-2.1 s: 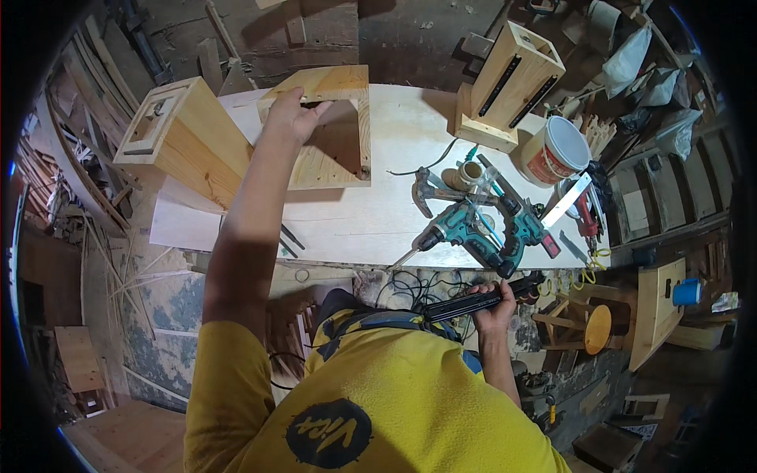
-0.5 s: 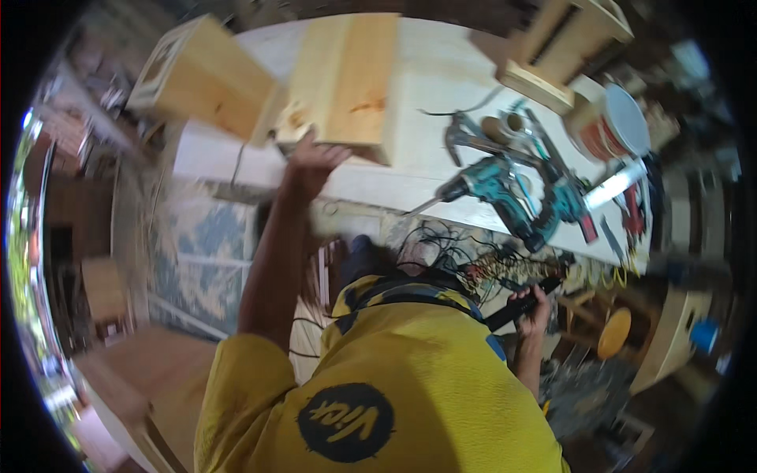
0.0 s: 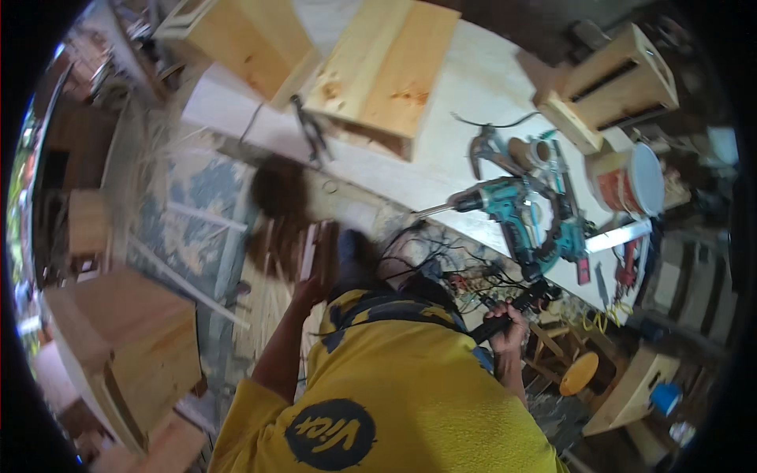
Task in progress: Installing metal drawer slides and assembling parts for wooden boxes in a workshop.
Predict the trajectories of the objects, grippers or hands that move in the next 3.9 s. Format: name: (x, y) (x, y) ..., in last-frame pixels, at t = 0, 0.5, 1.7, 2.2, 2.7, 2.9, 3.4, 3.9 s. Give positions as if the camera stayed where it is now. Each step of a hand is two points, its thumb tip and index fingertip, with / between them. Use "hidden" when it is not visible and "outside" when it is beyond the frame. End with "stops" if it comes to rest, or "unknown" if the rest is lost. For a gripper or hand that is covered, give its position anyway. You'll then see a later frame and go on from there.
bunch of black drawer slides: (511, 313) (478, 296) (583, 216) (586, 196) (590, 260) (503, 284) (321, 250) (234, 216)
left hand: (316, 280)/(319, 283) (296, 219)/(302, 222) (324, 252)/(323, 253) (317, 319)/(316, 320) (290, 269)/(292, 269) (336, 283)/(342, 271) (336, 243)/(349, 245) (237, 203)/(241, 209)
right hand: (511, 305)/(508, 300) (459, 305)/(459, 301) (585, 240)/(594, 232) (588, 214)/(597, 212) (568, 282)/(572, 281) (489, 306)/(493, 303) (358, 298)/(351, 249) (430, 272)/(433, 255)

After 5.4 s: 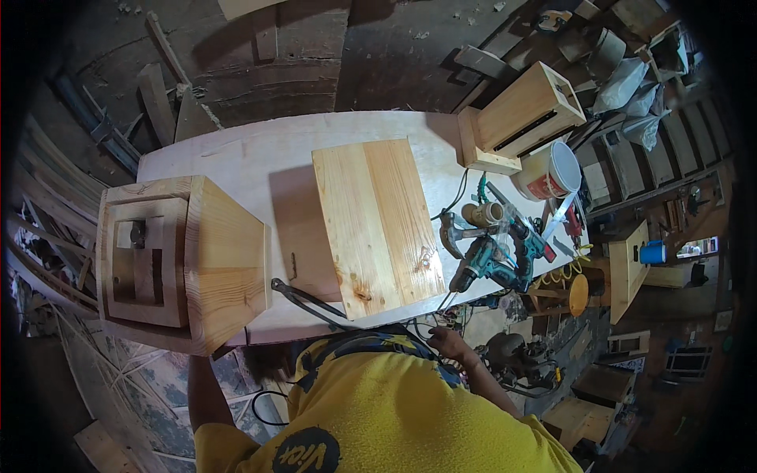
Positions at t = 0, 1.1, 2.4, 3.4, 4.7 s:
bunch of black drawer slides: hidden (186, 337) hidden (209, 329) (210, 327)
left hand: (205, 321)/(195, 315) (184, 318)/(185, 319) (207, 299)/(195, 294) (195, 312)/(185, 311) (349, 367)/(343, 361)
right hand: (430, 343)/(432, 333) (434, 331)/(428, 323) (430, 359)/(431, 351) (427, 367)/(428, 363) (466, 394)/(465, 393)

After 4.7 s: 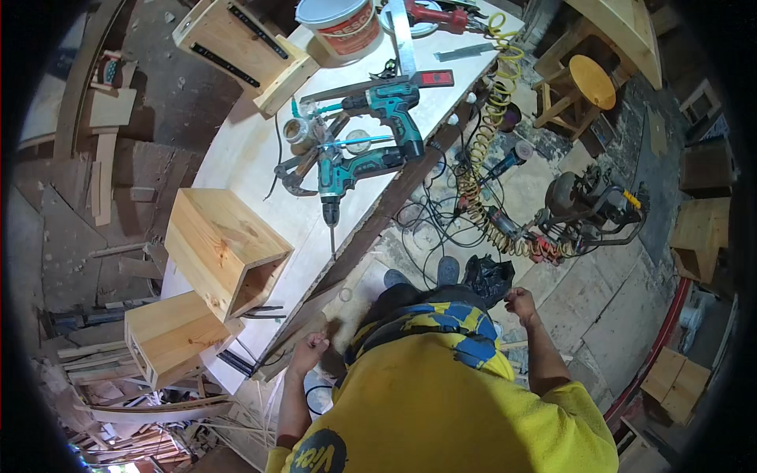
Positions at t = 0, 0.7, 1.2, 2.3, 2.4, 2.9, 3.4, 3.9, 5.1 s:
left hand: (325, 343)/(324, 339) (329, 326)/(329, 321) (359, 311)/(356, 311) (282, 313)/(287, 305) (258, 308)/(263, 298) (231, 286)/(232, 275) (268, 268)/(265, 264) (310, 261)/(292, 254) (373, 356)/(374, 353)
right hand: (511, 297)/(509, 297) (513, 183)/(512, 177) (461, 33)/(456, 22) (482, 18)/(480, 6) (488, 23)/(486, 11) (448, 46)/(436, 34) (369, 22)/(353, 17) (356, 21)/(343, 19) (400, 112)/(383, 89)

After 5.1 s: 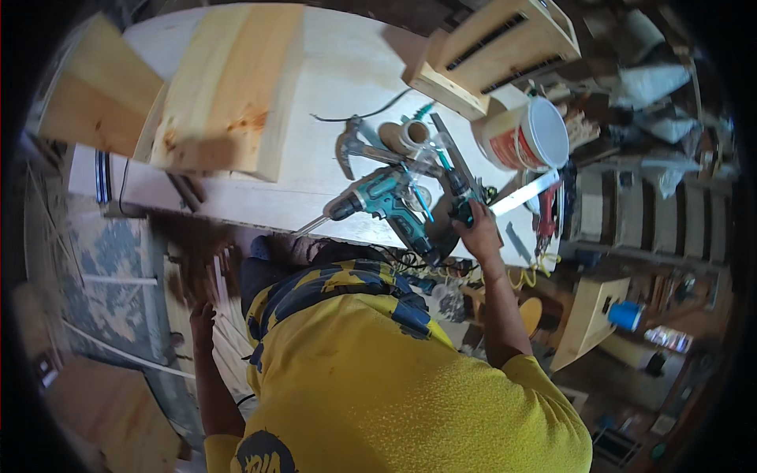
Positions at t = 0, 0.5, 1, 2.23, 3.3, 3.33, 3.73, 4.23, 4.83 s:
teal drill with flexible extension: (462, 208) (458, 213) (470, 207) (481, 213) (495, 218) stops
wooden box with base and slides: (497, 50) (497, 50) (497, 50) (497, 50) (515, 49) (515, 50) (493, 112) (504, 101) (490, 112)
black metal drawer slide: hidden hidden hidden hidden hidden hidden (554, 79) (562, 64) (558, 92)
left hand: (211, 307)/(211, 302) (266, 275)/(263, 264) (264, 271)/(263, 260) (281, 249)/(279, 243) (275, 254)/(270, 245) (274, 255)/(269, 246) (287, 250)/(282, 243) (314, 210)/(310, 202) (511, 127)/(503, 54)
right hand: (459, 222)/(474, 198) (433, 237)/(454, 234) (451, 230)/(471, 226) (469, 240)/(483, 235) (528, 52)/(547, 56) (525, 58)/(546, 61) (501, 145)/(520, 134) (506, 131)/(534, 117) (484, 177)/(507, 153)

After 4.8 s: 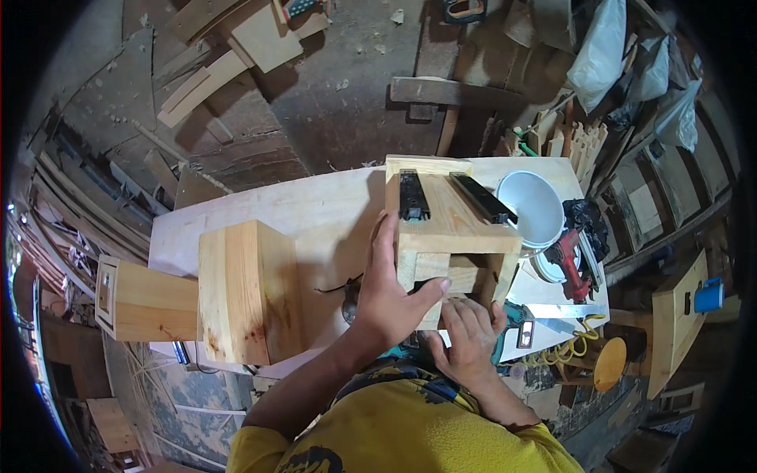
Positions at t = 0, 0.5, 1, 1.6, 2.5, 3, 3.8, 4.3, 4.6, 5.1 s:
wooden box with base and slides: (450, 236) (444, 246) (454, 235) (462, 240) (453, 241) (431, 182) (370, 235) (336, 241) (332, 251) (334, 251)
black metal drawer slide: (483, 199) (481, 213) (515, 244) (554, 326) (537, 359) (626, 207) (380, 159) (298, 239) (279, 255) (277, 260)
left hand: (433, 283)/(393, 216) (442, 295)/(398, 233) (452, 283)/(405, 218) (451, 299)/(408, 238) (447, 317)/(407, 258) (440, 199)/(450, 159) (475, 177)/(460, 170) (413, 217)/(376, 198) (372, 233)/(341, 212) (388, 235)/(352, 211)
right hand: (433, 331)/(448, 301) (488, 220)/(498, 202) (497, 243)/(509, 238) (539, 385)/(559, 320) (531, 435)/(530, 353) (600, 89)/(524, 134) (524, 163)/(494, 147) (442, 214)/(439, 210) (424, 220)/(421, 216) (425, 224)/(422, 220)

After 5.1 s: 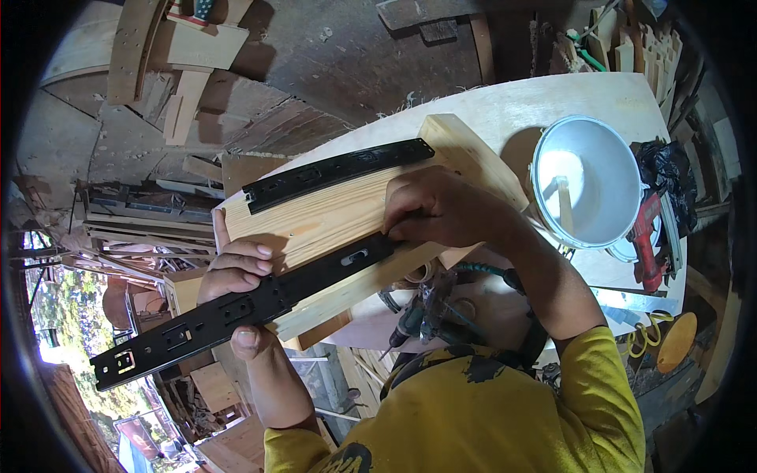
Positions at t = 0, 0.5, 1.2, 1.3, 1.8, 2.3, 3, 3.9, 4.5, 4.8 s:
wooden box with base and slides: (361, 225) (365, 227) (364, 213) (375, 214) (379, 181) (455, 130) (365, 226) (358, 283) (367, 305) (368, 321)
black metal drawer slide: (242, 309) (242, 307) (195, 290) (191, 289) (119, 326) (336, 254) (328, 239) stops
left hand: (252, 348)/(256, 286) (247, 350)/(256, 277) (154, 352)/(175, 270) (154, 350)/(177, 256) (79, 305)/(88, 258) (347, 260)/(339, 256) (270, 196)/(273, 168) (263, 342)/(275, 299) (312, 406)/(294, 333) (323, 405)/(298, 330)
right hand: (398, 236)/(396, 229) (409, 222)/(410, 215) (424, 224)/(424, 186) (405, 250)/(413, 186) (449, 199)/(474, 149) (536, 159)/(524, 116) (421, 272)/(451, 219) (484, 205)/(480, 190) (455, 254)/(440, 219) (454, 268)/(443, 220)

